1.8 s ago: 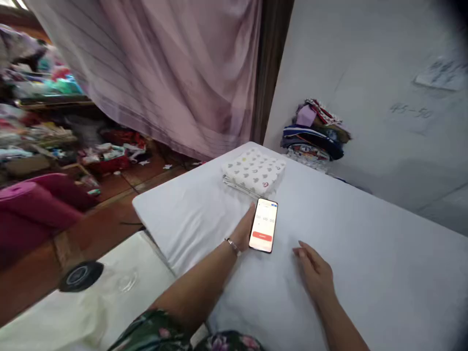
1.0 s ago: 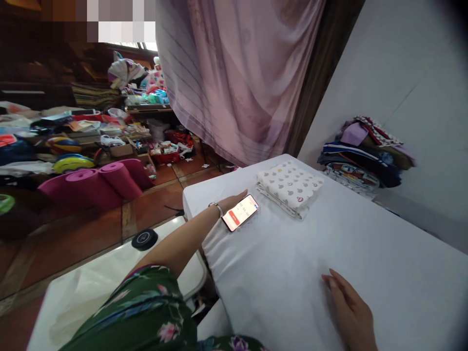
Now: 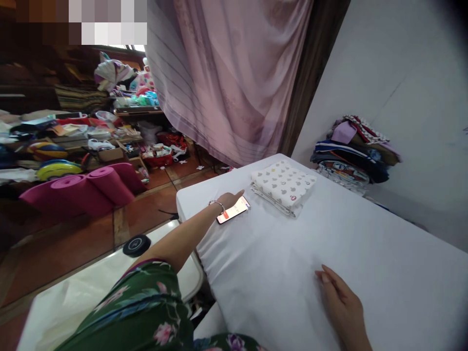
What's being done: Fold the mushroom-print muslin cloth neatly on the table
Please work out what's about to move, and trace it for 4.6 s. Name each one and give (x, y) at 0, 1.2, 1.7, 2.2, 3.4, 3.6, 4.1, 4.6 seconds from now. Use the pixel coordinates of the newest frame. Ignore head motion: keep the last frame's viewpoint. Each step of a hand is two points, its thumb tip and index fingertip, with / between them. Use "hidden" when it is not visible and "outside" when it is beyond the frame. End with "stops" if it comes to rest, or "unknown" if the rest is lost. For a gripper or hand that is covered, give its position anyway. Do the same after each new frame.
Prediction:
mushroom-print muslin cloth: (284, 183) (284, 181) (295, 186) (359, 311) (360, 294) (327, 318) (349, 340) (412, 314)
left hand: (244, 191)/(236, 204) (275, 183)/(274, 191) (301, 186)/(298, 182) (335, 325)/(340, 302) (310, 247)/(313, 239) (283, 261)/(285, 247) (320, 299)/(316, 285) (281, 224)/(283, 211)
right hand: (324, 276)/(322, 269) (320, 274)/(317, 265) (340, 270)/(330, 261) (449, 349)/(413, 315) outside outside (326, 337)/(322, 338) unknown

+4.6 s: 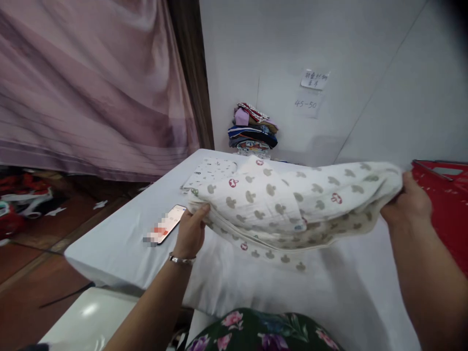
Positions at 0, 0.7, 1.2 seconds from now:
mushroom-print muslin cloth: (287, 208) (290, 227) (354, 193)
left hand: (210, 206)/(210, 196) (268, 227)/(266, 222) (267, 204)/(273, 201)
right hand: (408, 175)/(398, 169) (351, 203)/(346, 200) outside

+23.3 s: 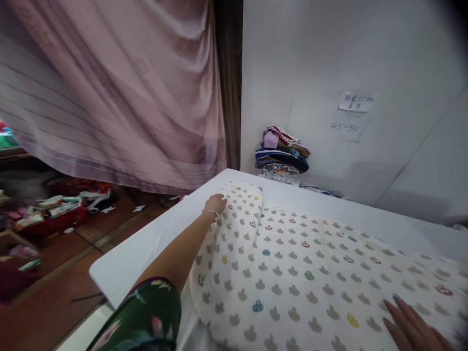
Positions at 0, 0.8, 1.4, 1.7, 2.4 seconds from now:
mushroom-print muslin cloth: (307, 278) (301, 266) (355, 307) (359, 306) (340, 294)
left hand: (225, 200)/(224, 198) (241, 194)/(242, 191) (279, 287)/(277, 278) (281, 265)/(280, 267) (273, 245)/(275, 252)

